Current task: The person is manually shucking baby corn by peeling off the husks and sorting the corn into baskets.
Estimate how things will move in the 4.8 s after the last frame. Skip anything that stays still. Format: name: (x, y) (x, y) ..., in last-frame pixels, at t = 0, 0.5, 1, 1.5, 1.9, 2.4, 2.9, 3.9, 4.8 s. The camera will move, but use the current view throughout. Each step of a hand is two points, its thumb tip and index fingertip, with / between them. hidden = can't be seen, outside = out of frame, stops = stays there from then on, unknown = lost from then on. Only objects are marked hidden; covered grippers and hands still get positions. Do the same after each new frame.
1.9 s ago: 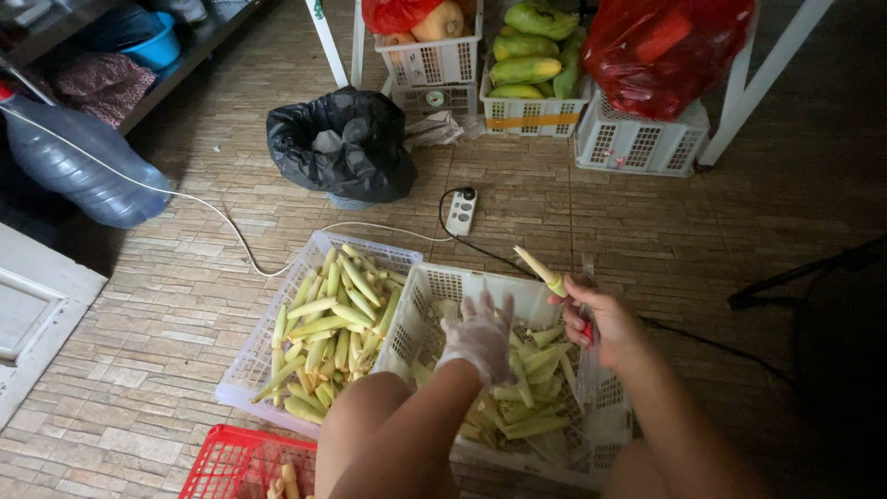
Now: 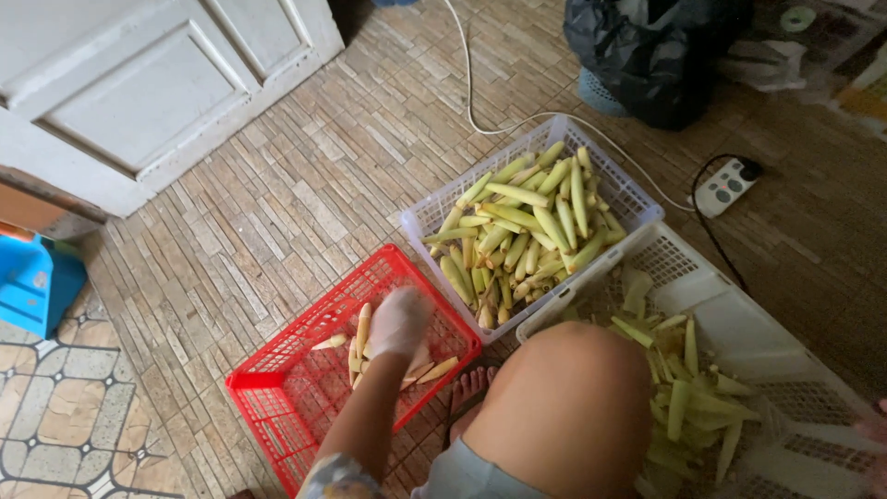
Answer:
left hand: (410, 308)/(406, 313) (440, 241)/(443, 235) (504, 251)/(495, 236) outside outside outside outside outside outside
right hand: (871, 437)/(876, 387) (877, 435)/(872, 427) (881, 409)/(858, 404) outside outside outside outside (871, 418)/(870, 392) outside

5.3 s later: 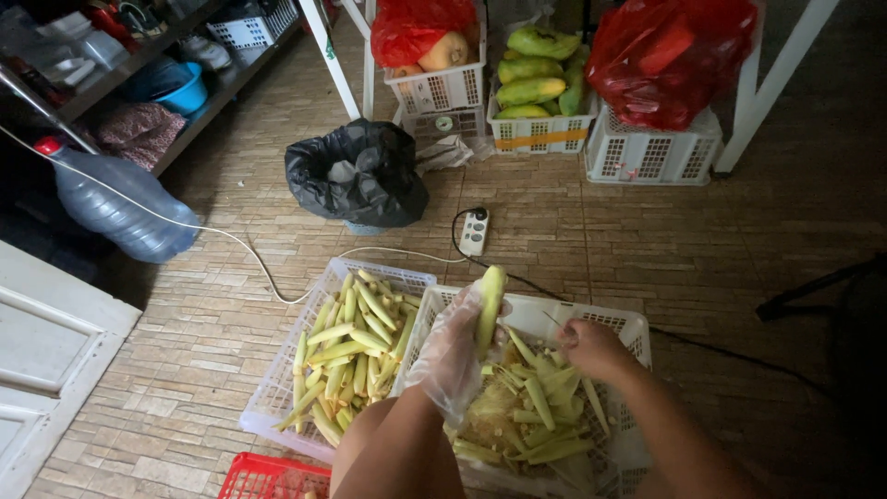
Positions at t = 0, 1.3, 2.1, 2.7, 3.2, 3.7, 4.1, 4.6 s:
small red-handled knife: (557, 324) (535, 316) (535, 311) (533, 311) (537, 314) (534, 312) (537, 319) (566, 334)
thick baby corn ear: (489, 305) (516, 305) (513, 303) (529, 310) (514, 302) (511, 302) (528, 312) (506, 323)
left hand: (486, 292)/(495, 284) (529, 327)/(516, 301) (520, 326)/(504, 301) (526, 330)/(525, 314) (513, 315)/(510, 300) (515, 323)/(505, 301) (519, 328)/(526, 320) (495, 316)/(515, 333)
right hand: (561, 345)/(565, 335) (548, 325)/(542, 285) (547, 319)/(540, 277) (544, 321)/(542, 284) (552, 319)/(539, 282) (547, 321)/(539, 282) (547, 326)/(539, 286) (569, 315)/(543, 280)

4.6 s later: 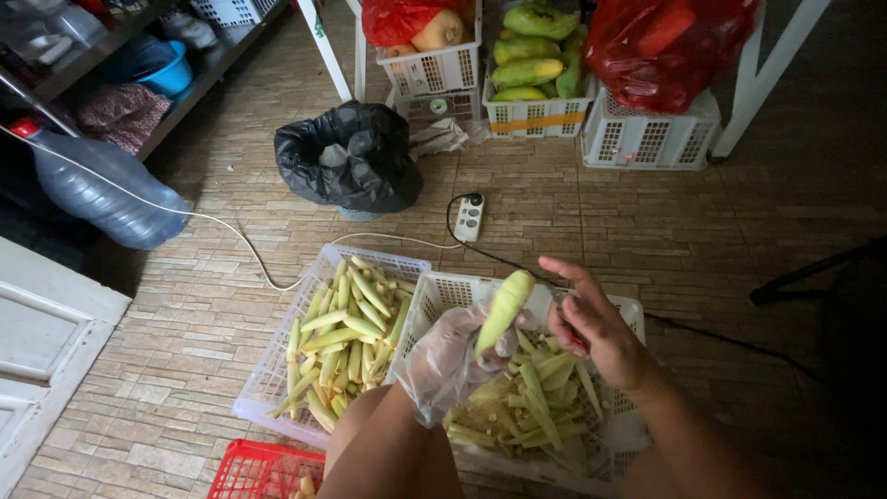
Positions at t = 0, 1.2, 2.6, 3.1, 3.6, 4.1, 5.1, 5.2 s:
small red-handled knife: (565, 322) (544, 324) hidden (558, 309) (563, 284) (567, 285) (575, 287) (579, 286)
thick baby corn ear: (503, 310) (490, 296) (506, 294) (514, 311) (505, 297) (515, 329) (534, 315) (536, 317)
left hand: (492, 303)/(513, 320) (483, 284)/(504, 281) (505, 281)/(507, 267) (492, 291)/(497, 277) (503, 304)/(502, 274) (508, 312)/(508, 283) (525, 292)/(527, 315) (524, 292)/(528, 317)
right hand: (569, 302)/(542, 266) (549, 300)/(525, 275) (516, 316)/(517, 306) (530, 307)/(538, 320) (553, 289)/(550, 307) (517, 329)/(522, 295) (549, 308)/(543, 282) (550, 308)/(546, 281)

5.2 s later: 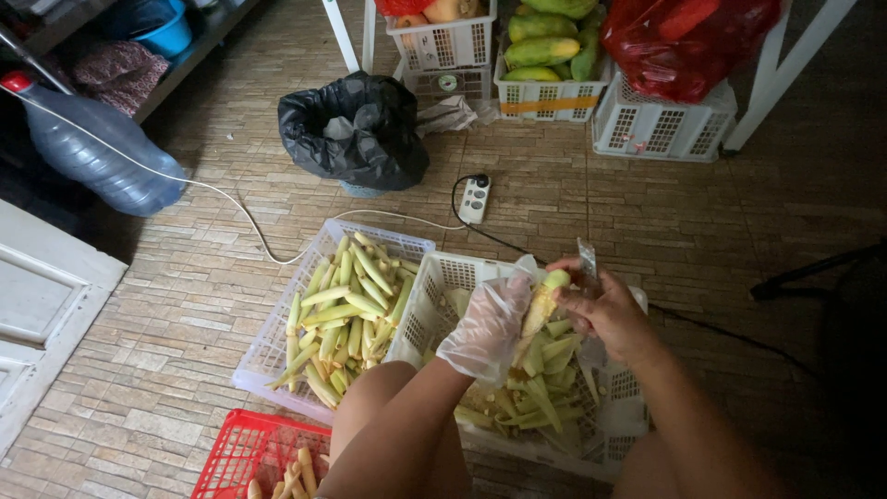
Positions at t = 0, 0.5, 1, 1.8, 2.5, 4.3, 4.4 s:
small red-handled knife: (589, 273) (602, 270) (643, 254) (651, 249) (627, 291) hidden hidden
thick baby corn ear: (543, 302) (548, 285) (572, 264) (583, 258) (568, 263) hidden hidden
left hand: (534, 277)/(535, 302) (547, 290)/(526, 328) (522, 278)/(505, 285) (535, 304)/(533, 293) (540, 295)/(504, 239) (360, 377)/(363, 374) (358, 371)/(361, 371)
right hand: (558, 295)/(555, 267) (570, 284)/(565, 257) (605, 265)/(603, 236) (608, 252)/(610, 237) (604, 254)/(610, 277) (612, 286)/(611, 290) (612, 286)/(611, 290)

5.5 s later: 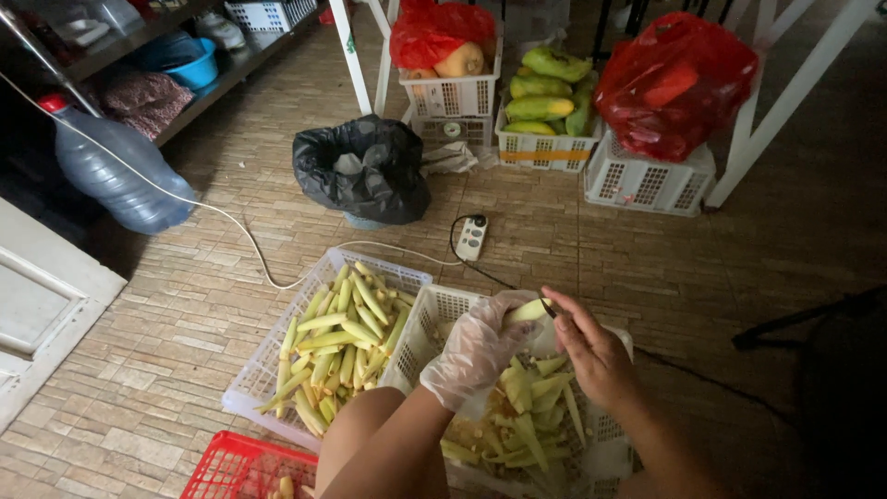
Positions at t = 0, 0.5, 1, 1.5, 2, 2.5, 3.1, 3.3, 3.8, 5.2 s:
small red-handled knife: (549, 309) (546, 309) (566, 308) (586, 307) (594, 308) (562, 316) (551, 318) (550, 317) (536, 324) (531, 323)
slender baby corn ear: (527, 312) (527, 318) (506, 311) (543, 318) (534, 312) (532, 314) (516, 320) (515, 321) (516, 311) (536, 317)
left hand: (526, 332)/(531, 301) (528, 329)/(527, 313) (494, 297)/(503, 297) (538, 343)/(538, 308) (547, 330)/(536, 301) (542, 335)/(533, 310) (508, 305)/(520, 301) (513, 313)/(519, 308) (520, 338)/(510, 317) (525, 339)/(533, 332)
right hand: (562, 324)/(547, 293) (552, 309)/(547, 319) (565, 311)/(542, 329) (540, 324)/(558, 312) (554, 317)/(558, 315) (569, 312)/(560, 301) (563, 319)/(538, 295) (561, 321)/(539, 293) (548, 331)/(538, 291) (543, 331)/(551, 305)

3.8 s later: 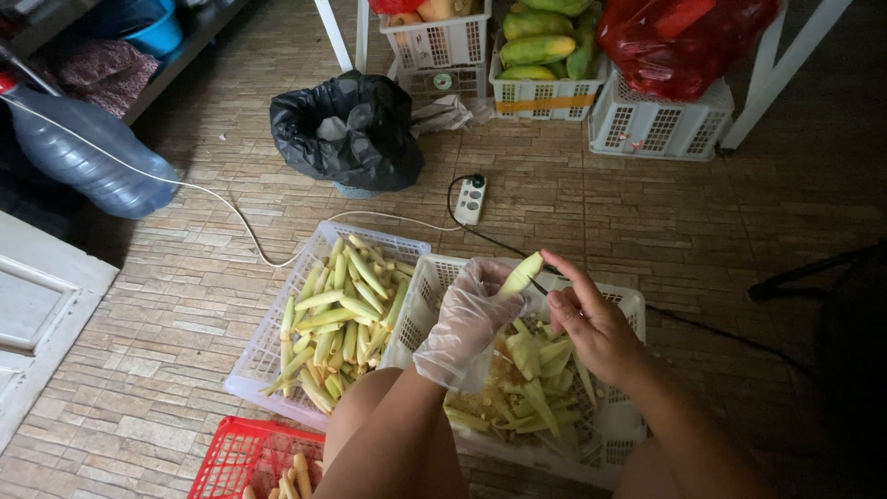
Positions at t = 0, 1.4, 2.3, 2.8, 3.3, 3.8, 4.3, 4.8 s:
small red-handled knife: (542, 291) (536, 289) (537, 282) (564, 295) (592, 277) (584, 279) (548, 305) (532, 286)
slender baby corn ear: (520, 277) (542, 284) (525, 275) (538, 290) (532, 288) (536, 291) (517, 274) (520, 280)
left hand: (525, 305)/(513, 282) (530, 308)/(538, 299) (525, 296)/(517, 276) (529, 285)/(541, 289) (538, 311)/(533, 286) (519, 302)/(531, 290) (528, 281)/(523, 272) (523, 292)/(518, 280)
right hand: (555, 298)/(544, 254) (550, 299)/(558, 269) (550, 290)/(546, 251) (571, 288)/(559, 246) (556, 284)/(560, 269) (553, 289)/(555, 278) (557, 282)/(538, 269) (547, 294)/(535, 257)

